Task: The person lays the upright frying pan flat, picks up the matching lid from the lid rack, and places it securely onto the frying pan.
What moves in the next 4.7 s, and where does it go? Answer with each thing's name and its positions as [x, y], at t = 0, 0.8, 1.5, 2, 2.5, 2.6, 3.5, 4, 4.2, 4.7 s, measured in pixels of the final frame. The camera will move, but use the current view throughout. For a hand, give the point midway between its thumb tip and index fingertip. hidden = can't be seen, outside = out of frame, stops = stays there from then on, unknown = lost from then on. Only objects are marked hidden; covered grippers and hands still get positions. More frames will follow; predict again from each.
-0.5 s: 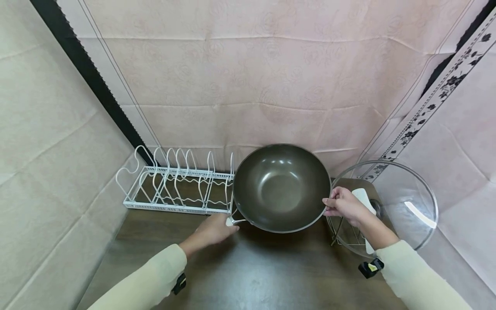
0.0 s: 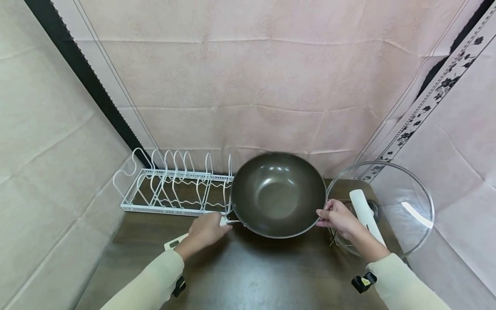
dark frying pan with white handle: [278, 195] [275, 206] [274, 209] stops
left hand: [224, 227] [218, 228] [217, 227] [217, 228] [218, 227] [218, 226] [218, 225] [220, 220] [221, 218] [226, 215]
right hand: [317, 213] [312, 229] [308, 235] [307, 237] [307, 238] [307, 238] [307, 238] [312, 230] [315, 227] [318, 222]

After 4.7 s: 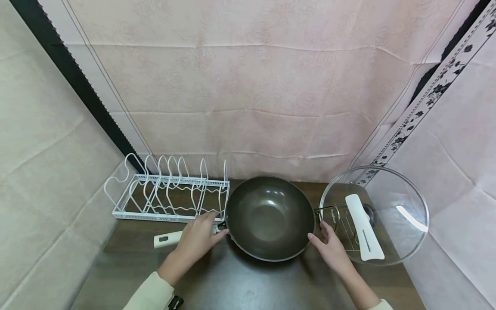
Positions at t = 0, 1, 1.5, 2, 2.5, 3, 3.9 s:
left hand: [221, 222] [246, 219] [267, 221] [288, 223] [305, 224] [319, 222] [336, 223]
right hand: [315, 228] [327, 217] [331, 215] [334, 217] [341, 216] [351, 215] [369, 217]

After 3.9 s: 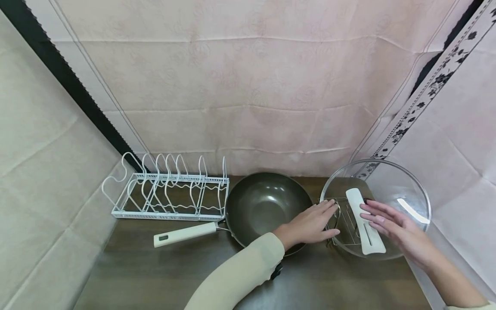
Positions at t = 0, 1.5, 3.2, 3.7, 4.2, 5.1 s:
right hand: [370, 211] [394, 209] unknown

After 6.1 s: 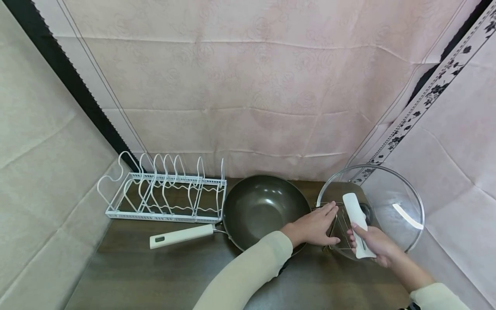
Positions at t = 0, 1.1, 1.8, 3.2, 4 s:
right hand: [346, 229] [347, 231] [348, 231] [351, 232] [355, 233]

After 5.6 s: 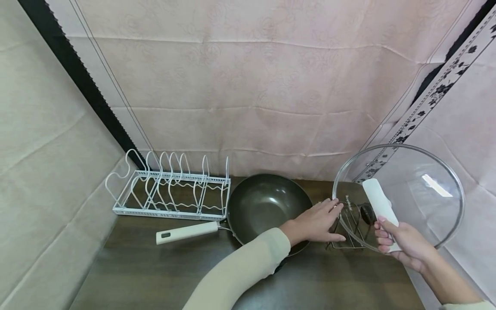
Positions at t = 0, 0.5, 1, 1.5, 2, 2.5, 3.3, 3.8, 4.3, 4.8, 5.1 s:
glass lid with white handle: [398, 198] [406, 193] [411, 187] [410, 185] [400, 187] [385, 192] [367, 197] [362, 199] [359, 201] [348, 202] [341, 203]
left hand: [343, 221] [344, 223] [339, 224] [330, 222] [314, 220] [295, 220] [260, 226] [241, 228] [222, 229] [214, 229] [213, 229]
right hand: [375, 224] [382, 219] [389, 214] [390, 210] [383, 210] [374, 214] [362, 215] [362, 210] [361, 208] [352, 207] [344, 207]

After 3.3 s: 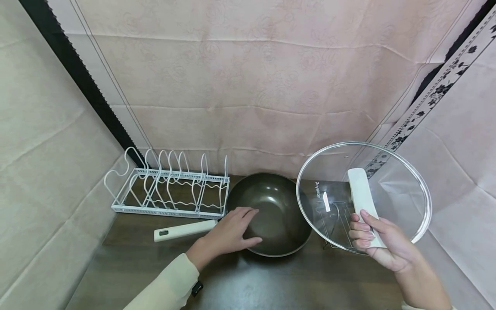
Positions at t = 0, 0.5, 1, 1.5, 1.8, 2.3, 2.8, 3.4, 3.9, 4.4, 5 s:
glass lid with white handle: [364, 197] [360, 198] [356, 200] [346, 201] [338, 202] [328, 203] [320, 204] [311, 204] [300, 204] [291, 206] [282, 206]
left hand: [258, 224] [238, 227] [220, 227] [212, 227] [211, 227] [206, 227] stops
right hand: [359, 215] [359, 210] [358, 207] [349, 207] [341, 207] [331, 209] [323, 209] [313, 209] [302, 210] [292, 212] [283, 212]

